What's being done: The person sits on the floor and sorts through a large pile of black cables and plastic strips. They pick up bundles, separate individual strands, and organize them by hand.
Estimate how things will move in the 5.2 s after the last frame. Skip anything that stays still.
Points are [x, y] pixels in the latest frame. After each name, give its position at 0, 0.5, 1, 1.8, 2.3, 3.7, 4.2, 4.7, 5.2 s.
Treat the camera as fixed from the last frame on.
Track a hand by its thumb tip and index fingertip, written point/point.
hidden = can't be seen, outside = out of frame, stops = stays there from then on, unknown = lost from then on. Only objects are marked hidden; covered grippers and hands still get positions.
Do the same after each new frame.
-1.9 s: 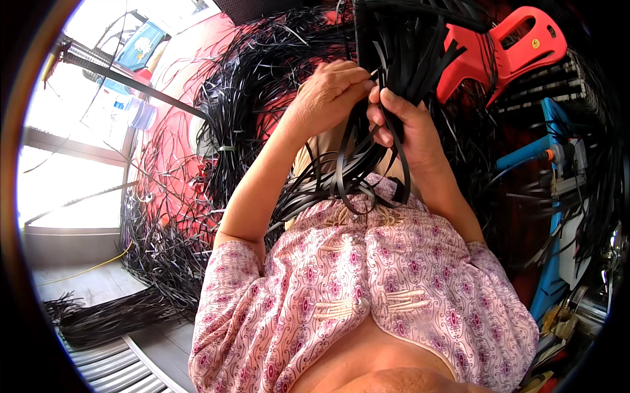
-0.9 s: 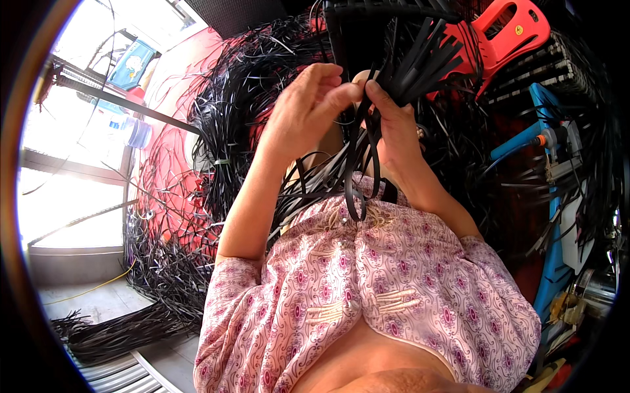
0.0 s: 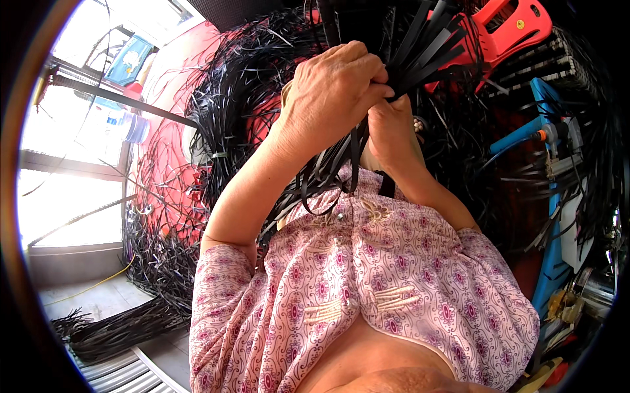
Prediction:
bundle of black plastic strips: [392, 90] [393, 86] [386, 86] [357, 79] [356, 83] [353, 53] [190, 164] [324, 76] [340, 83]
left hand: [386, 88]/[374, 79] [388, 79]/[386, 71] [397, 66]/[399, 50] [373, 31]/[373, 28] [335, 67]/[337, 59] [372, 93]/[360, 41] [133, 124]/[125, 120] [239, 176]/[235, 155] [332, 140]/[291, 78]
right hand: [365, 86]/[358, 92] [355, 79]/[354, 92] [340, 85]/[337, 93] [328, 88]/[329, 84] [330, 85]/[327, 82] outside unknown

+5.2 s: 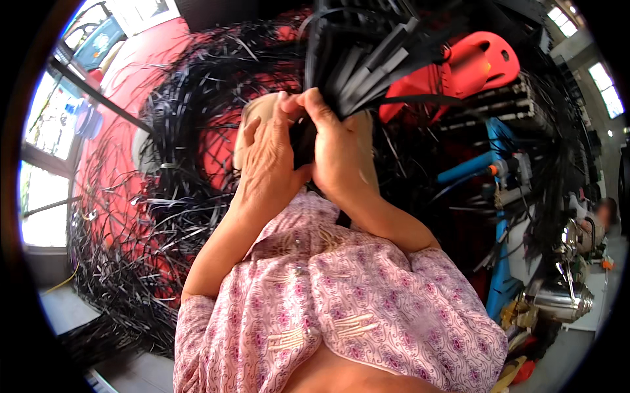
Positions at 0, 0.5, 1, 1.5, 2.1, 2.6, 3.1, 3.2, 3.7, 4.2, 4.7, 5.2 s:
bundle of black plastic strips: [330, 110] [332, 120] [371, 119] [385, 111] [379, 123] [371, 134] [347, 112] [349, 105] [345, 112] [352, 111] [366, 126] [371, 123]
left hand: [307, 163]/[281, 95] [320, 147]/[315, 109] [363, 138]/[359, 161] [374, 135]/[373, 150] [376, 147]/[375, 156] [373, 159]/[374, 156] [360, 116]/[366, 126] [359, 113]/[366, 122] [356, 115]/[364, 128] [363, 120]/[369, 135] [376, 141]/[373, 150] [367, 127]/[367, 153]
right hand: [310, 91]/[295, 103] [322, 101]/[313, 103] [401, 106]/[371, 75] [396, 85]/[389, 77] [469, 80]/[467, 72] [472, 91]/[466, 93] [467, 107]/[462, 103] [472, 117]/[468, 110] [456, 97]/[460, 94] [375, 108]/[383, 103] [405, 98]/[401, 99] [404, 109]/[403, 104]

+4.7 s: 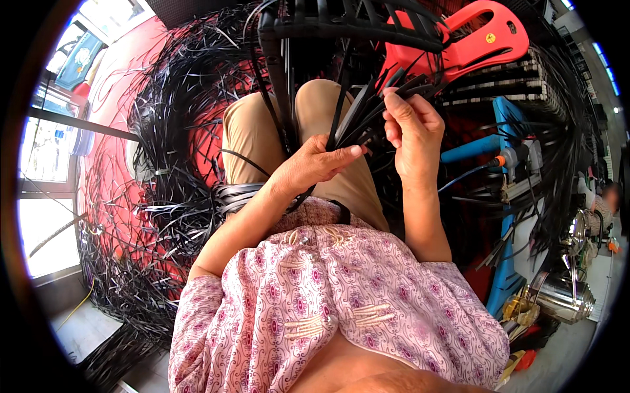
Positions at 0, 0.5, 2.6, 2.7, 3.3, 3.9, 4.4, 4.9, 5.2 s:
bundle of black plastic strips: [345, 133] [349, 131] [351, 139] [347, 139] [320, 126] [310, 110] [299, 108] [327, 131] [330, 139]
left hand: [359, 148]/[358, 156] [346, 135]/[350, 163] [338, 139]/[342, 168] [338, 142]/[340, 168] [335, 129]/[322, 152] [326, 110]/[327, 136] [325, 110]/[317, 135] [344, 137]/[349, 146] [345, 153]/[339, 160]
right hand: [391, 96]/[387, 96] [390, 111]/[388, 103] [442, 88]/[426, 86] [443, 88]/[427, 86] [429, 104]/[419, 98] [433, 107]/[421, 110] [397, 259]/[398, 256] [355, 129]/[355, 137] [352, 135]/[349, 140]

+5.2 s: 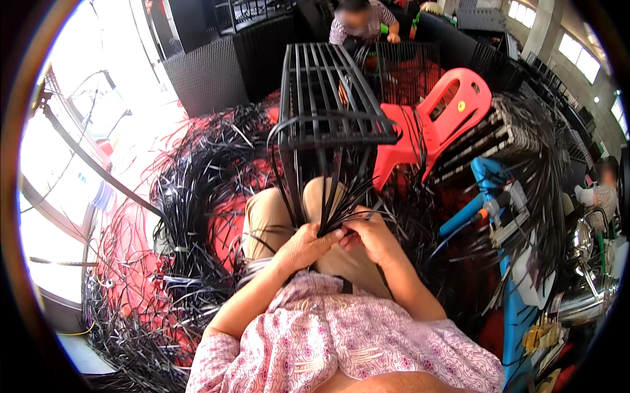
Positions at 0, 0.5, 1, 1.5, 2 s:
bundle of black plastic strips: [329, 221] [310, 216] [321, 218] [312, 220] [304, 223]
left hand: [340, 231]/[338, 238] [320, 224]/[316, 242] [329, 229]/[323, 246] [320, 230]/[321, 237] [307, 235]/[307, 245]
right hand: [345, 217]/[343, 221] [390, 180]/[358, 184] [358, 180]/[356, 182] [369, 197]/[367, 202] [373, 206]/[364, 205]

